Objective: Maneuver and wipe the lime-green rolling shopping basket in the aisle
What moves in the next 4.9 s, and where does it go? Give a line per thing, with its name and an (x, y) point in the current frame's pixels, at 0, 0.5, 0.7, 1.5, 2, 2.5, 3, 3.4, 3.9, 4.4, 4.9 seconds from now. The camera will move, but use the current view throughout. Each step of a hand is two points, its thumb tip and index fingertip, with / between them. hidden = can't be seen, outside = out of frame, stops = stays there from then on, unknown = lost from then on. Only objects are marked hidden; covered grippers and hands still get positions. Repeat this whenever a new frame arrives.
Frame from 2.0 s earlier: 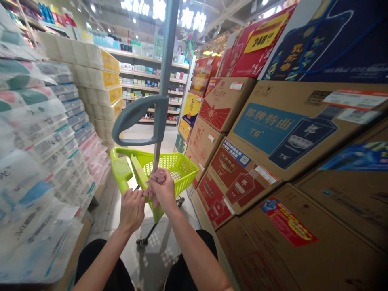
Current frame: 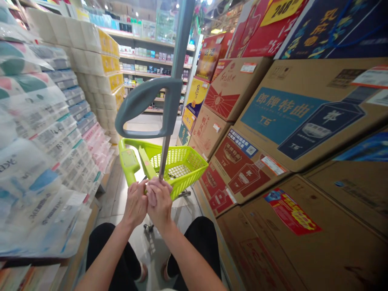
pink cleaning cloth: (155, 192) (170, 191) (166, 203) (151, 201) (148, 205) (145, 198) (145, 191) (149, 192) (137, 201) (146, 196) (139, 201)
left hand: (144, 194)/(149, 183) (146, 195)/(150, 184) (144, 195)/(149, 184) (132, 189)/(142, 178) (134, 189)/(142, 179) (130, 190)/(140, 179) (130, 193)/(135, 181) (126, 177)/(135, 177) (130, 179)/(138, 178) (136, 177)/(140, 179) (136, 176)/(138, 176)
right hand: (149, 195)/(146, 189) (167, 194)/(168, 190) (164, 201)/(164, 198) (153, 199)/(152, 197) (149, 204)/(146, 204) (138, 202)/(138, 195) (140, 191)/(138, 189) (142, 201)/(139, 187) (138, 196)/(139, 191) (144, 200)/(137, 192) (133, 198)/(137, 184)

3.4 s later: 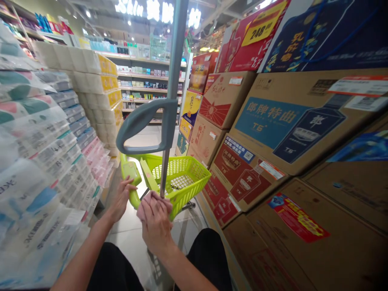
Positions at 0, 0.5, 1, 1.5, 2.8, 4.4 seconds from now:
pink cleaning cloth: (150, 205) (139, 215) (148, 210) (140, 215) hidden (168, 214)
left hand: (127, 191)/(136, 190) (131, 192)/(139, 190) (137, 189)/(141, 191) (137, 189)/(139, 189) (129, 187)/(137, 190) (155, 194)/(149, 204)
right hand: (143, 215)/(140, 200) (139, 209)/(141, 205) (146, 214)/(138, 206) (134, 212)/(138, 197) unknown

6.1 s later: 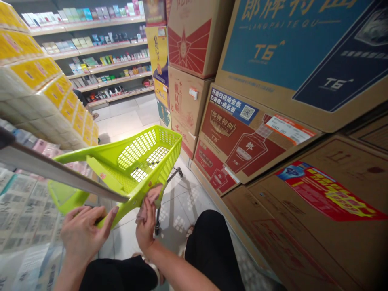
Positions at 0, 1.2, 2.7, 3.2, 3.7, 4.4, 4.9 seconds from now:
lime-green shopping cart: (127, 171) (123, 182) (112, 188) (112, 193) (104, 195) stops
pink cleaning cloth: (150, 201) hidden (131, 209) (108, 226) (126, 208) (145, 188) (158, 185)
left hand: (112, 209)/(103, 225) (105, 228)/(96, 244) (103, 226)/(101, 239) (100, 231)/(103, 240) (110, 227)/(113, 236) (96, 220)/(96, 203) (94, 202)/(92, 203)

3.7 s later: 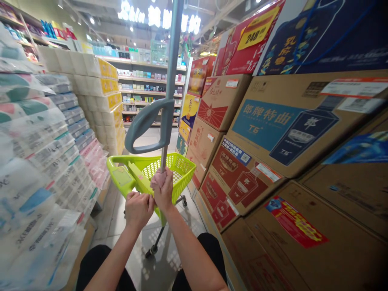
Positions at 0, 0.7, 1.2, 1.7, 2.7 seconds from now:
pink cleaning cloth: (163, 188) (174, 182) (184, 182) (189, 187) (171, 199)
left hand: (152, 195)/(149, 205) (146, 188)/(145, 180) (145, 178)/(137, 182) (152, 183)/(142, 186) (154, 183)/(145, 188)

